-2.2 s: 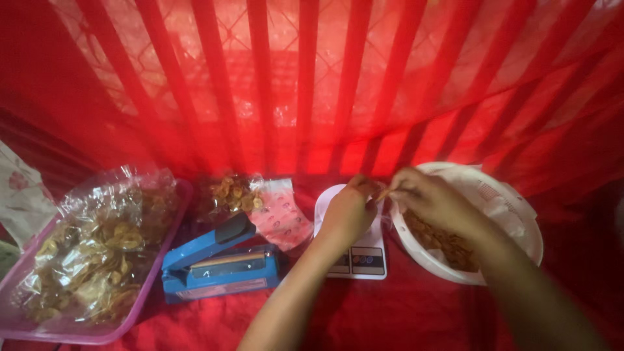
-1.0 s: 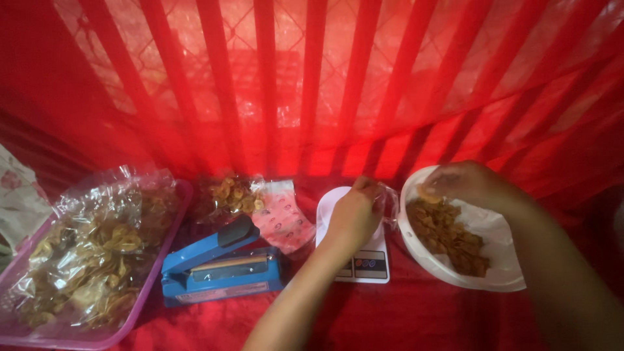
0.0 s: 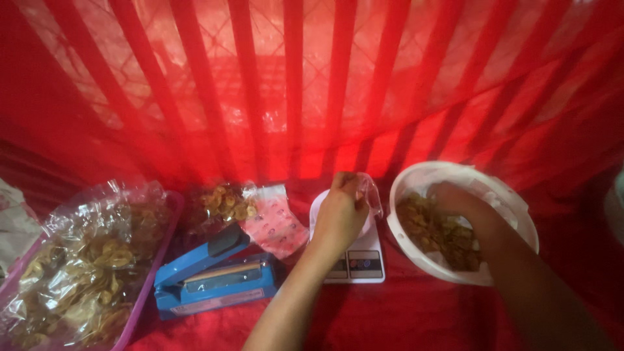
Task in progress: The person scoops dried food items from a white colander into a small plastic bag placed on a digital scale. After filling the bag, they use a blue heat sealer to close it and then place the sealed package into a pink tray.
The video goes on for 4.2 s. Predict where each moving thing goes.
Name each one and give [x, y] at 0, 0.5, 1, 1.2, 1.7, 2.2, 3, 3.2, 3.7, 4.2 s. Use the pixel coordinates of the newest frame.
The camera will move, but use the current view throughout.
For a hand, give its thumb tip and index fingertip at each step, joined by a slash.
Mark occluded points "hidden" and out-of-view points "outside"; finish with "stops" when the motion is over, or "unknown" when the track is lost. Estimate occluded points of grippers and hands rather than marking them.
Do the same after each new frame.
dried banana chip: hidden hidden hidden hidden [423, 200] [394, 192] hidden hidden hidden hidden
right hand: [432, 207]/[424, 196] [432, 192]/[434, 187] [442, 205]/[434, 203] [423, 210]/[418, 205] [436, 200]/[424, 195] [401, 188]/[397, 187] [355, 182]/[360, 191] [364, 180]/[362, 180] [433, 198]/[430, 193] [433, 200]/[430, 195]

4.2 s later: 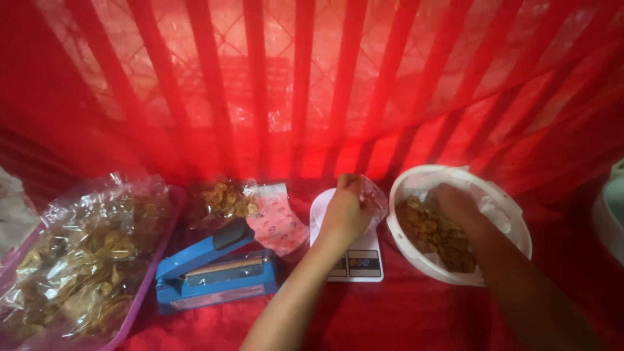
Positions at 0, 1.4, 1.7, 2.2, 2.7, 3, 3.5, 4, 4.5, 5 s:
dried banana chip: hidden [429, 191] [371, 191] hidden hidden hidden hidden hidden hidden hidden
left hand: [365, 201]/[367, 190] [353, 198]/[352, 176] [360, 197]/[357, 178] [358, 192]/[351, 171] [358, 194]/[356, 175] [361, 197]/[357, 175] [367, 201]/[370, 191] [372, 203]/[370, 185] [364, 197]/[359, 177] [370, 203]/[372, 190]
right hand: [431, 203]/[428, 199] [424, 182]/[425, 180] [371, 185]/[372, 180] [455, 220]/[454, 213] [451, 233]/[449, 222] [448, 219]/[443, 211] [432, 214]/[424, 211] [380, 192]/[378, 184] [412, 219]/[413, 216] [389, 180]/[383, 184]

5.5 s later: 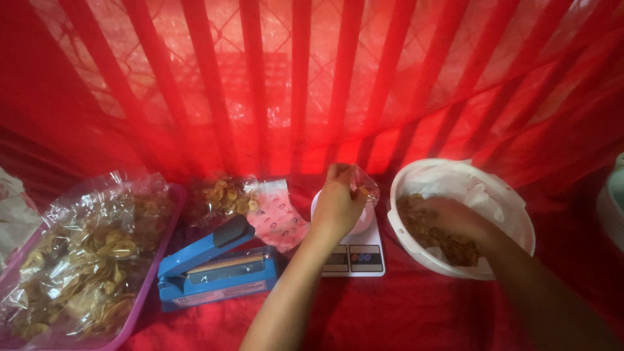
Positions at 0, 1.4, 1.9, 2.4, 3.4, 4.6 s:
small clear plastic bag: [366, 187] [371, 193] [374, 197] [368, 189] [373, 193] [378, 197]
left hand: [359, 190]/[356, 169] [364, 196]/[364, 178] [367, 199]/[367, 185] [363, 192]/[358, 170] [365, 195]/[363, 171] [378, 198]/[374, 180]
right hand: [418, 224]/[416, 225] [427, 214]/[418, 210] [427, 193]/[425, 195] [421, 187]/[420, 183] [446, 225]/[447, 226] [413, 189]/[411, 185]

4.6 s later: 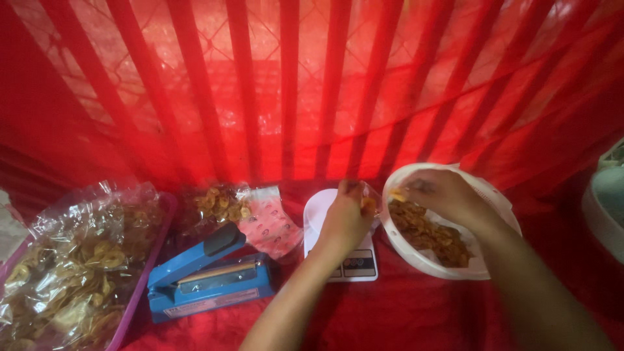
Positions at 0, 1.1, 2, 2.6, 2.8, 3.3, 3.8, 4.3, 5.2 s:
small clear plastic bag: [370, 203] [357, 193] [361, 197] [352, 194] [353, 193] [352, 185] [353, 185] [352, 187] [354, 191]
left hand: [369, 203]/[365, 186] [354, 195]/[347, 174] [358, 199]/[356, 184] [349, 196]/[353, 182] [346, 192]/[345, 169] stops
right hand: [403, 194]/[401, 190] [433, 224]/[422, 207] [403, 207]/[404, 204] [360, 196]/[365, 200] [363, 188]/[363, 190] [456, 248]/[452, 244] [435, 250]/[430, 223] [435, 247]/[426, 234] [414, 217]/[412, 209]

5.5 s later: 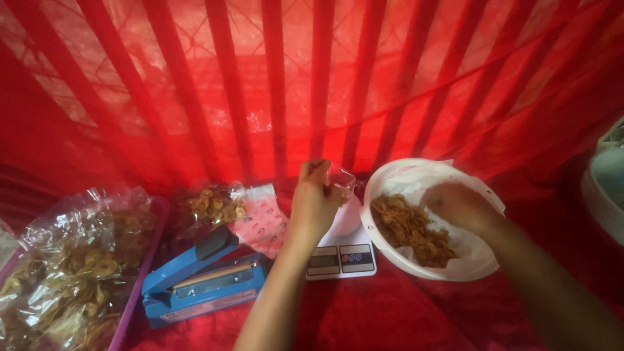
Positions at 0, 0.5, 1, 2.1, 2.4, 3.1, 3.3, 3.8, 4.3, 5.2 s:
small clear plastic bag: [341, 183] [342, 187] [342, 191] [343, 190] [343, 196] [333, 191] [333, 197] [331, 203] [328, 208] [331, 203]
white plastic colander: [435, 219] [435, 219] [435, 219] [435, 219] [435, 219] [435, 219] [435, 219] [430, 218] [448, 216] [448, 216]
dried banana chip: hidden [421, 224] [347, 187] hidden hidden hidden hidden hidden hidden hidden
dried banana chip: hidden hidden hidden [419, 226] [360, 183] hidden hidden hidden hidden hidden
left hand: [336, 189]/[329, 162] [337, 191]/[332, 165] [338, 190]/[336, 166] [335, 193]/[332, 166] [339, 198]/[343, 178] [321, 191]/[322, 178] [320, 187]/[321, 174] [326, 214]/[323, 208] [315, 222]/[317, 209] [327, 207]/[321, 200]
right hand: [429, 202]/[428, 208] [429, 221]/[427, 221] [345, 187]/[343, 187] [416, 226]/[412, 223] [366, 185]/[359, 178] [347, 197]/[345, 198] [347, 187]/[340, 183] [377, 243]/[362, 212] [344, 225]/[339, 216] [338, 202]/[341, 197]

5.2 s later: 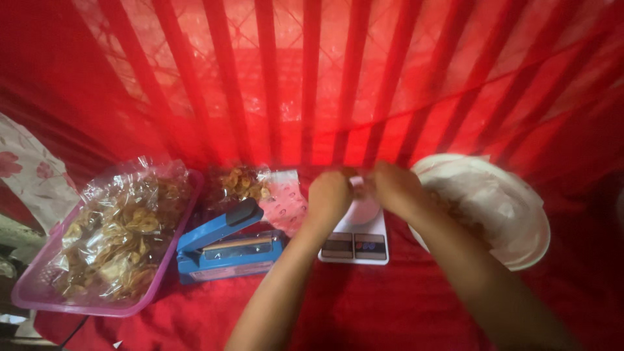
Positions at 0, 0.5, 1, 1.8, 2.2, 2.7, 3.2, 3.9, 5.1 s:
small clear plastic bag: [360, 188] [357, 201] [357, 200] [359, 200] [359, 200] [357, 200] [356, 201] [354, 202] [358, 179]
left hand: [355, 191]/[349, 185] [347, 218]/[358, 212] [347, 209]/[358, 201] [351, 212]/[356, 198] [354, 208]/[354, 196] [352, 206]/[354, 195] [347, 208]/[356, 191] [345, 210]/[352, 191] [352, 175]/[362, 168]
right hand: [367, 187]/[369, 183] [378, 211]/[372, 203] [471, 185]/[468, 187] [454, 212]/[449, 211] [427, 213]/[421, 209] [450, 206]/[444, 206] [425, 197]/[422, 197] [365, 219]/[362, 210] [441, 202]/[440, 198]

